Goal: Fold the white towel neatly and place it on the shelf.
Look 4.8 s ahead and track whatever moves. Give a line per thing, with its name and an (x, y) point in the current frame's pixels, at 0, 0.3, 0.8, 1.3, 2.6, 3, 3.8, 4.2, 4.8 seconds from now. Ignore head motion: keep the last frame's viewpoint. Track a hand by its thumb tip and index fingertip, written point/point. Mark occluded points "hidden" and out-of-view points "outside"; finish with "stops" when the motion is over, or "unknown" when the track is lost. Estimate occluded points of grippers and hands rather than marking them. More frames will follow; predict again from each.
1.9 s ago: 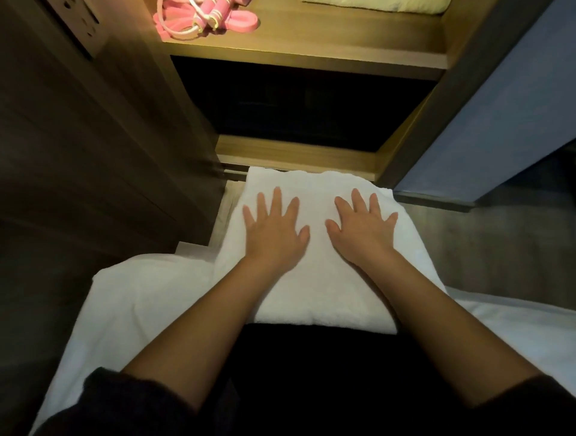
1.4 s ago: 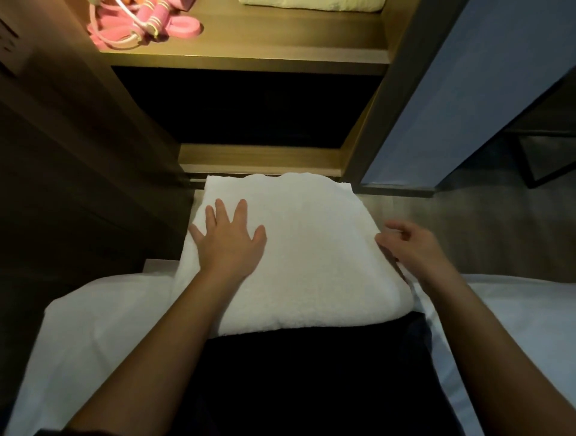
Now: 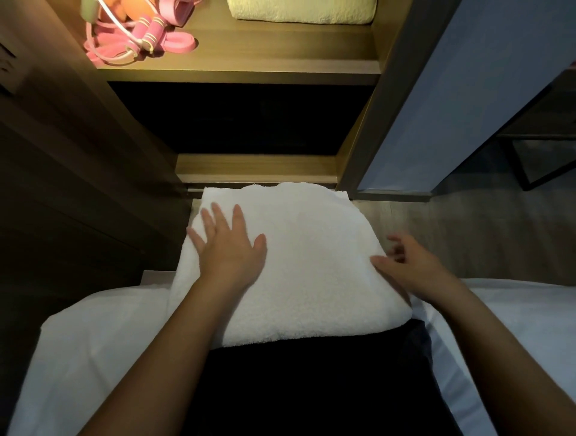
white towel: (286, 261) (283, 260) (281, 260) (281, 286) (286, 283) (285, 285) (274, 285) (271, 278) (266, 288)
left hand: (259, 230)/(235, 201) (271, 222)/(262, 198) (221, 218)/(197, 237) (213, 237)/(185, 214) (224, 220)/(202, 207) (234, 235)/(210, 213) (205, 252)/(192, 248) (203, 284)/(196, 282) (184, 333)/(173, 306)
right hand: (366, 259)/(380, 239) (288, 230)/(295, 203) (330, 205)/(350, 213) (335, 218)/(358, 196) (321, 217)/(339, 201) (326, 226)/(343, 208) (170, 233)/(190, 245) (176, 226)/(207, 229) (183, 231)/(187, 227)

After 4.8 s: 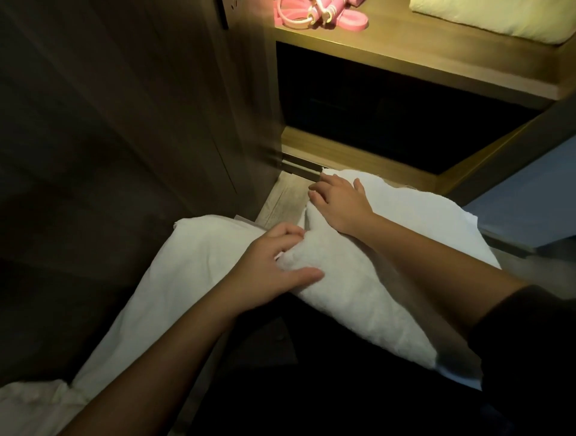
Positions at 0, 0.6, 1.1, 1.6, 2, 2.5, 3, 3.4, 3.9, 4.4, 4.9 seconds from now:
white towel: (387, 265) (378, 263) (387, 268) (400, 262) (395, 257) (391, 257) (392, 256) (386, 260) (387, 261) stops
left hand: (327, 269)/(319, 243) (294, 262)/(294, 266) (302, 291)/(305, 265) (346, 252)/(355, 205) (340, 239)/(351, 212) (338, 247)/(337, 223) (339, 243)/(348, 207) (318, 238)/(314, 245) (322, 252)/(329, 238) (318, 228)/(315, 242) (315, 246)/(303, 221)
right hand: (312, 188)/(309, 187) (312, 192)/(314, 186) (314, 191)/(315, 185) (313, 199)/(313, 185) (315, 193)/(313, 183) (318, 185)/(314, 182) (318, 187)/(315, 182) (316, 187)/(312, 185) (317, 188)/(313, 186) (318, 188)/(314, 184) (318, 185)/(318, 176)

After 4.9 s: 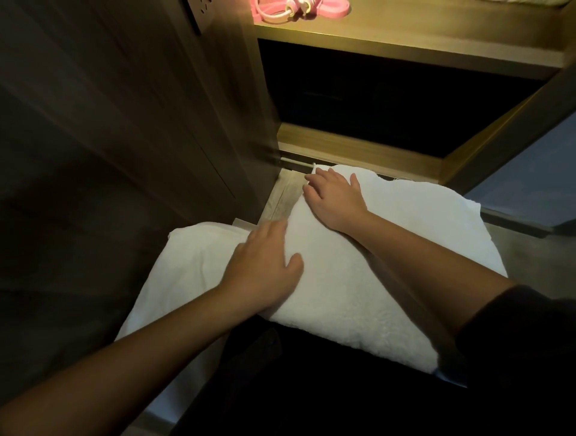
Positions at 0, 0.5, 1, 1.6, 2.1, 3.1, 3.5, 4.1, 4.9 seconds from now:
white towel: (378, 261) (384, 266) (385, 267) (386, 266) (390, 268) (385, 268) (381, 267) (380, 266) (390, 277)
left hand: (301, 248)/(290, 223) (341, 239)/(331, 203) (391, 246)/(386, 208) (433, 251)/(437, 219) (435, 252)/(438, 219) (361, 234)/(344, 198) (331, 179)/(319, 198) (317, 175)/(304, 180) (255, 308)/(300, 266)
right hand: (305, 184)/(306, 174) (364, 248)/(365, 214) (465, 276)/(486, 249) (508, 342)/(482, 320) (518, 369)/(533, 380) (428, 259)/(453, 227) (464, 208)/(463, 226) (472, 202)/(477, 213) (515, 397)/(484, 327)

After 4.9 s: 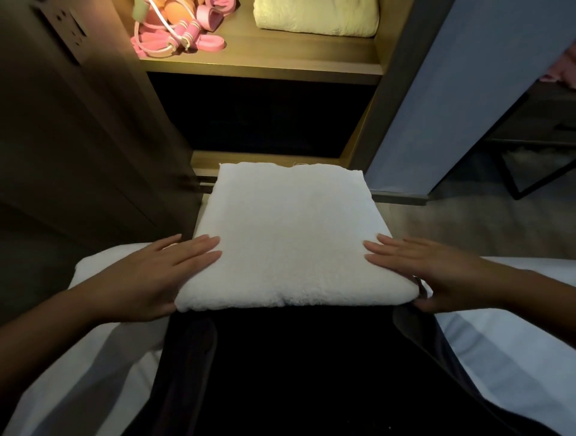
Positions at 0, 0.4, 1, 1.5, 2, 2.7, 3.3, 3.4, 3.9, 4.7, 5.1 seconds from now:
white towel: (295, 236) (295, 238) (291, 235) (289, 213) (290, 217) (289, 184) (292, 208) (291, 207) (291, 188) (285, 203) (287, 208)
left hand: (185, 304)/(219, 248) (195, 316)/(222, 251) (184, 275)/(208, 250) (175, 186)/(192, 187) (209, 184)/(212, 199) (206, 164)/(205, 157) (222, 184)/(224, 199) (221, 177)/(224, 195) (207, 179)/(199, 172) (214, 188)/(210, 197) (209, 182)/(214, 199)
right hand: (403, 298)/(368, 251) (399, 300)/(365, 251) (390, 273)/(372, 246) (395, 186)/(375, 189) (370, 172)/(369, 182) (394, 161)/(383, 154) (367, 184)/(362, 198) (370, 180)/(363, 194) (390, 181)/(380, 190) (304, 158)/(306, 145) (288, 160)/(307, 178)

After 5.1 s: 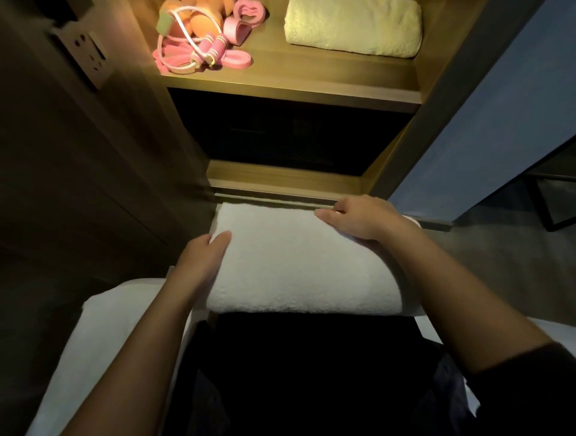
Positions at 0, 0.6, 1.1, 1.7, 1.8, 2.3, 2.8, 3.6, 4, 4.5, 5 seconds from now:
white towel: (311, 261) (321, 260) (317, 261) (321, 263) (323, 265) (324, 268) (316, 267) (315, 252) (314, 248) (311, 253) (318, 251)
left hand: (227, 228)/(231, 246) (231, 242)/(234, 240) (231, 255)/(213, 221) (229, 200)/(219, 215) (232, 213)/(220, 222) (280, 221)/(273, 208) (272, 220)/(243, 211) (245, 229)/(222, 236) (314, 216)/(310, 197) (293, 224)/(273, 202) (271, 217)/(250, 202)
right hand: (315, 208)/(333, 222) (275, 205)/(284, 217) (286, 206)/(290, 230) (285, 206)/(294, 233) (286, 205)/(293, 230) (303, 217)/(305, 222) (368, 225)/(385, 222) (392, 230)/(400, 246) (351, 222)/(349, 202) (358, 236)/(370, 217) (299, 211)/(306, 182)

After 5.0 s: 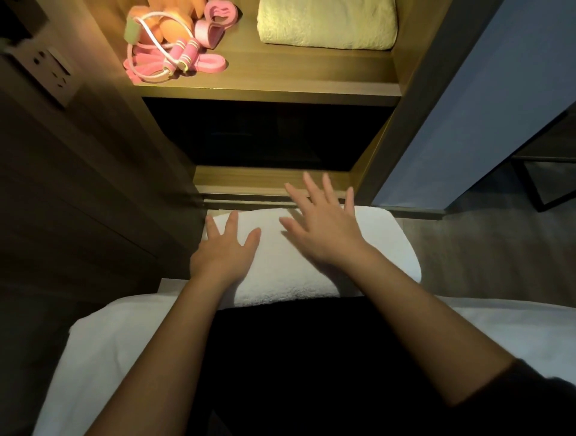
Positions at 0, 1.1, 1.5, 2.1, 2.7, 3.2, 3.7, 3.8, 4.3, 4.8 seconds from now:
left hand: (255, 225)/(234, 209) (212, 248)/(213, 260) (217, 247)/(219, 244) (218, 283)/(203, 263) (219, 242)/(215, 250) (226, 226)/(207, 224) (241, 231)/(226, 212) (240, 231)/(223, 213) (237, 231)/(210, 219) (230, 239)/(221, 246)
right hand: (282, 217)/(288, 186) (240, 220)/(246, 205) (243, 216)/(248, 204) (243, 218)/(249, 205) (246, 217)/(253, 205) (255, 209)/(261, 204) (270, 219)/(280, 203) (291, 224)/(302, 205) (366, 236)/(384, 226) (383, 238)/(379, 249)

